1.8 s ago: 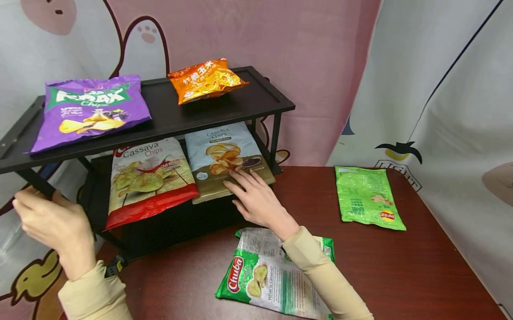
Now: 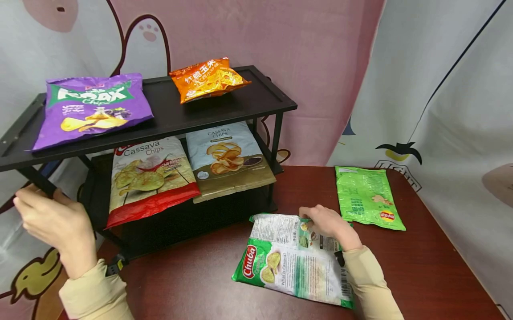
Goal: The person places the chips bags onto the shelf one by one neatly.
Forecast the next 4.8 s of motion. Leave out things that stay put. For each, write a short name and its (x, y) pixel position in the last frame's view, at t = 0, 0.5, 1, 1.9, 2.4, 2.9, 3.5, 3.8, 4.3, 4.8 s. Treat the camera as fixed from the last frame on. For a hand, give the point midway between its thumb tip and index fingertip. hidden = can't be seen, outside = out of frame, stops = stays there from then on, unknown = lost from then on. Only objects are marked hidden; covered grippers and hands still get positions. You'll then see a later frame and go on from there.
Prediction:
green and white Chuba cassava chips bag: (297, 260) (322, 235) (344, 213) (330, 211) (312, 212) (314, 217) (310, 219) (310, 220) (307, 221) (309, 229)
right hand: (313, 225) (341, 205) (368, 189) (349, 192) (319, 208) (305, 234) (318, 204) (320, 205) (323, 208) (323, 217)

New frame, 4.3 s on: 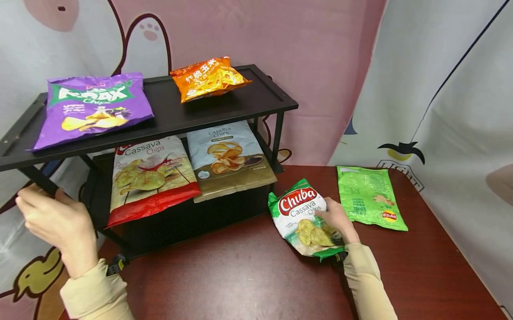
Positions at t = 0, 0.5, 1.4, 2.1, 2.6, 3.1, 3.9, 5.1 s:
green and white Chuba cassava chips bag: (308, 220) (310, 229) (264, 230) (259, 236) (242, 234) (231, 228) (225, 235) (202, 236)
right hand: (324, 207) (324, 217) (280, 217) (280, 227) (264, 222) (252, 214) (235, 268) (202, 264)

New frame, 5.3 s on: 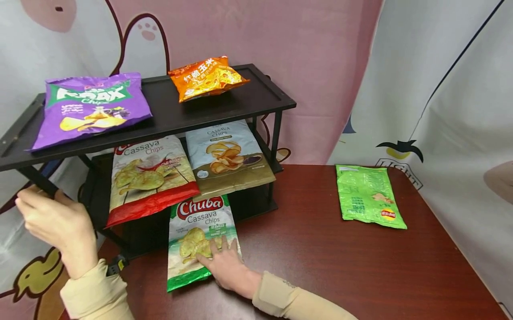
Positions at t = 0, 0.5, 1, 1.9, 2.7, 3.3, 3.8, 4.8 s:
green and white Chuba cassava chips bag: (202, 236) (199, 230) (193, 222) (192, 223) (187, 217) (185, 219) (184, 221) (180, 220)
right hand: (210, 265) (207, 249) (200, 242) (205, 258) (194, 249) (193, 244) (196, 244) (190, 250)

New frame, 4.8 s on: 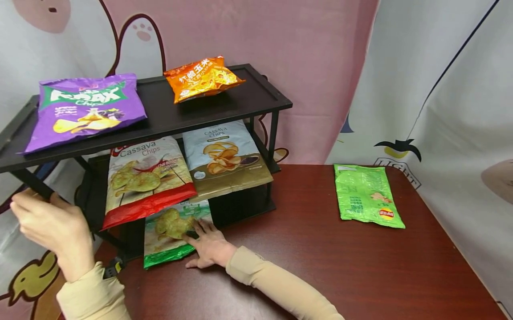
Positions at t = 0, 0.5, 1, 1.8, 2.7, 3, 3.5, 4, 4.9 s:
green Lay's chips bag: (366, 195) (366, 195) (366, 195) (366, 195) (364, 194) (360, 192) (358, 193) (341, 186) (339, 195)
right hand: (188, 251) (189, 249) (205, 252) (304, 203) (350, 213) (352, 215) (356, 209) (365, 190) (386, 191)

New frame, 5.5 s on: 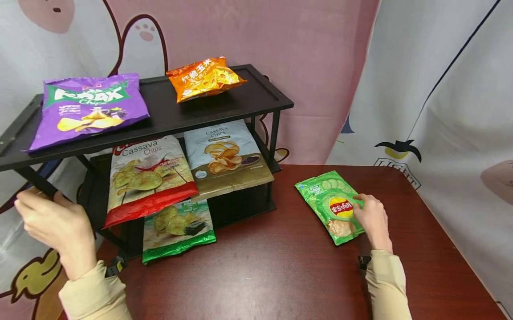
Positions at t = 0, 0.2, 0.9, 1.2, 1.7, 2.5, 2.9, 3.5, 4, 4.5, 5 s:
green Lay's chips bag: (337, 206) (338, 206) (325, 203) (328, 208) (326, 208) (325, 206) (316, 203) (315, 210) (312, 210) (315, 227) (285, 236)
right hand: (363, 201) (340, 207) (337, 218) (343, 216) (336, 210) (313, 222) (322, 227) (338, 206) (341, 209) (335, 215) (303, 218)

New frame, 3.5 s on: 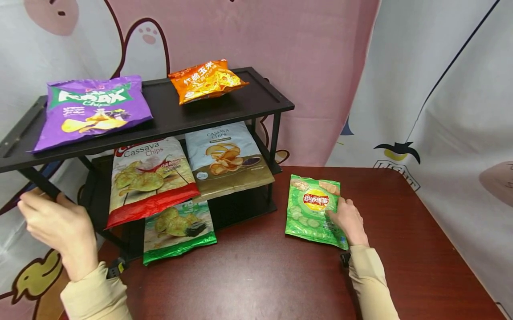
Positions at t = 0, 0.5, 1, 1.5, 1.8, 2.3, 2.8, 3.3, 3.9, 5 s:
green Lay's chips bag: (315, 211) (313, 211) (316, 228) (286, 237) (268, 233) (254, 227) (253, 227) (245, 217) (240, 206) (240, 203)
right hand: (338, 207) (341, 210) (336, 216) (303, 219) (286, 218) (274, 208) (263, 237) (251, 233) (244, 219) (240, 232)

